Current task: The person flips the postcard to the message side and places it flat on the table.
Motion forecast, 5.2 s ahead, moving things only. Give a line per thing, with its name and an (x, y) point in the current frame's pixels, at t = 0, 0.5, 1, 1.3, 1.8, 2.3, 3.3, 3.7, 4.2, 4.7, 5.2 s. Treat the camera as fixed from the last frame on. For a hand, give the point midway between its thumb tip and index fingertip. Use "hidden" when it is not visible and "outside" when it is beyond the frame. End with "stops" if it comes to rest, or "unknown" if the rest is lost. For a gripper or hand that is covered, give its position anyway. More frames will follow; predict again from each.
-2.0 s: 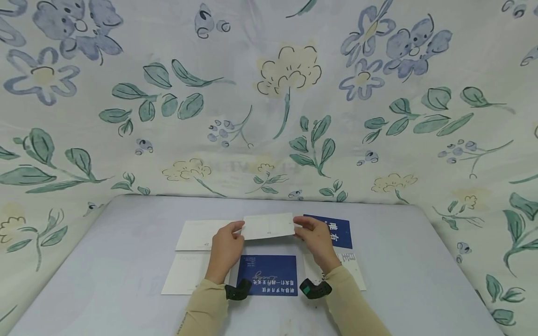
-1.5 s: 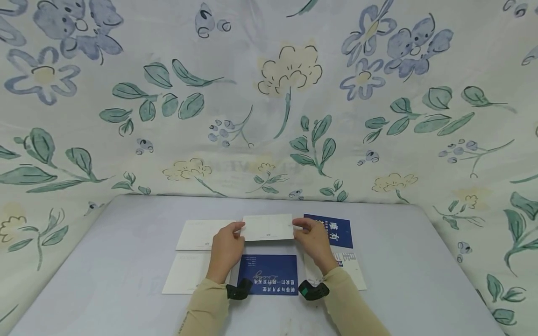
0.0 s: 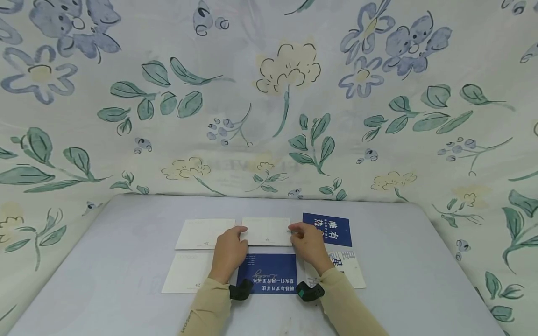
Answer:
left hand: (233, 232) (232, 230) (238, 233) (239, 239) (236, 247) (239, 256) (240, 262) (239, 260) (236, 258) (235, 255) (235, 252)
right hand: (277, 231) (275, 228) (270, 229) (272, 235) (276, 246) (276, 255) (276, 257) (280, 257) (282, 256) (282, 255) (284, 252)

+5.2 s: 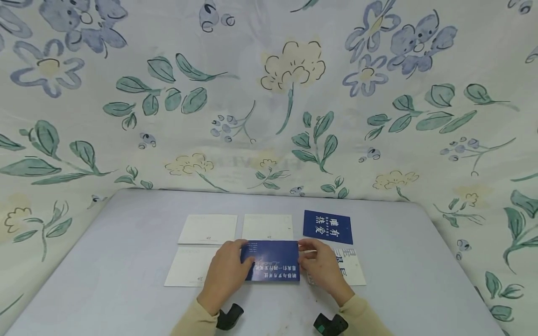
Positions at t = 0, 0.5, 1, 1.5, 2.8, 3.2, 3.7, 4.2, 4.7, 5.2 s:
blue postcard with small white and gold text: (271, 260) (270, 256) (270, 253) (272, 250) (272, 243) stops
left hand: (237, 248) (233, 243) (231, 241) stops
right hand: (286, 248) (285, 248) (286, 246) (287, 246) (287, 242) (287, 241) (289, 240) stops

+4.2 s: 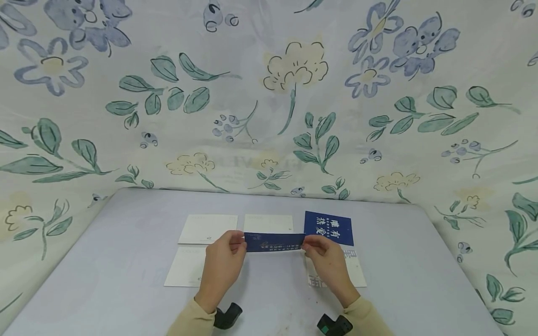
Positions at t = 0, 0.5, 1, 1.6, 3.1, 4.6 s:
blue postcard with small white and gold text: (274, 242) (275, 242) (276, 243) (274, 245) (274, 250) (269, 258)
left hand: (231, 238) (231, 238) (232, 238) (231, 237) (231, 244) (228, 253)
right hand: (290, 241) (292, 239) (293, 239) (291, 241) (289, 246) (284, 254)

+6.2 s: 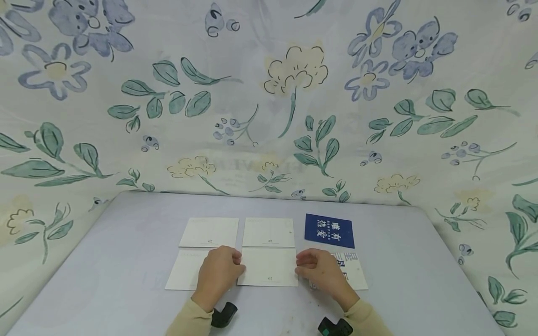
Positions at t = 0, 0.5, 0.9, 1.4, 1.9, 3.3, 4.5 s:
blue postcard with small white and gold text: (268, 266) (258, 261) stops
left hand: (229, 262) (230, 253) (235, 246) (252, 234) (267, 223) (293, 224) (299, 226)
right hand: (282, 262) (286, 257) (298, 247) (318, 235) (330, 227) (332, 225) (340, 222)

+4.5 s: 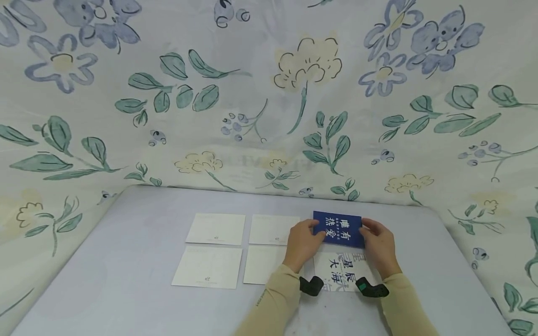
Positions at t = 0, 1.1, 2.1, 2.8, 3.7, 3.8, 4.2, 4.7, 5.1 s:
blue postcard with large white characters: (338, 229) (337, 221) (337, 219) (340, 218) (341, 218) (341, 219) stops
left hand: (307, 225) (297, 220) stops

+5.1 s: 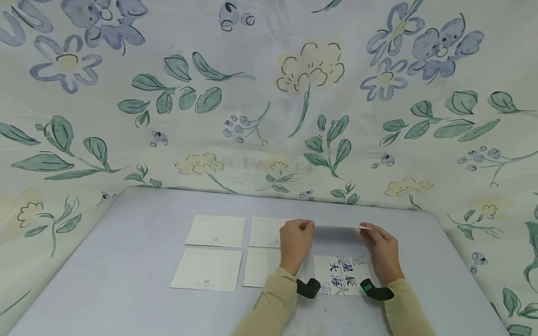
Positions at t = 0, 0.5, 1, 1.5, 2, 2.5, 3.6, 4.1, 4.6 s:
blue postcard with large white characters: (339, 225) (341, 226) (340, 228) (339, 230) (337, 232) (333, 234) (330, 236) stops
left hand: (299, 221) (299, 222) (298, 223) (297, 226) (296, 228) (294, 230) stops
right hand: (350, 223) (351, 222) (351, 223) (350, 223) (348, 225) (344, 227) stops

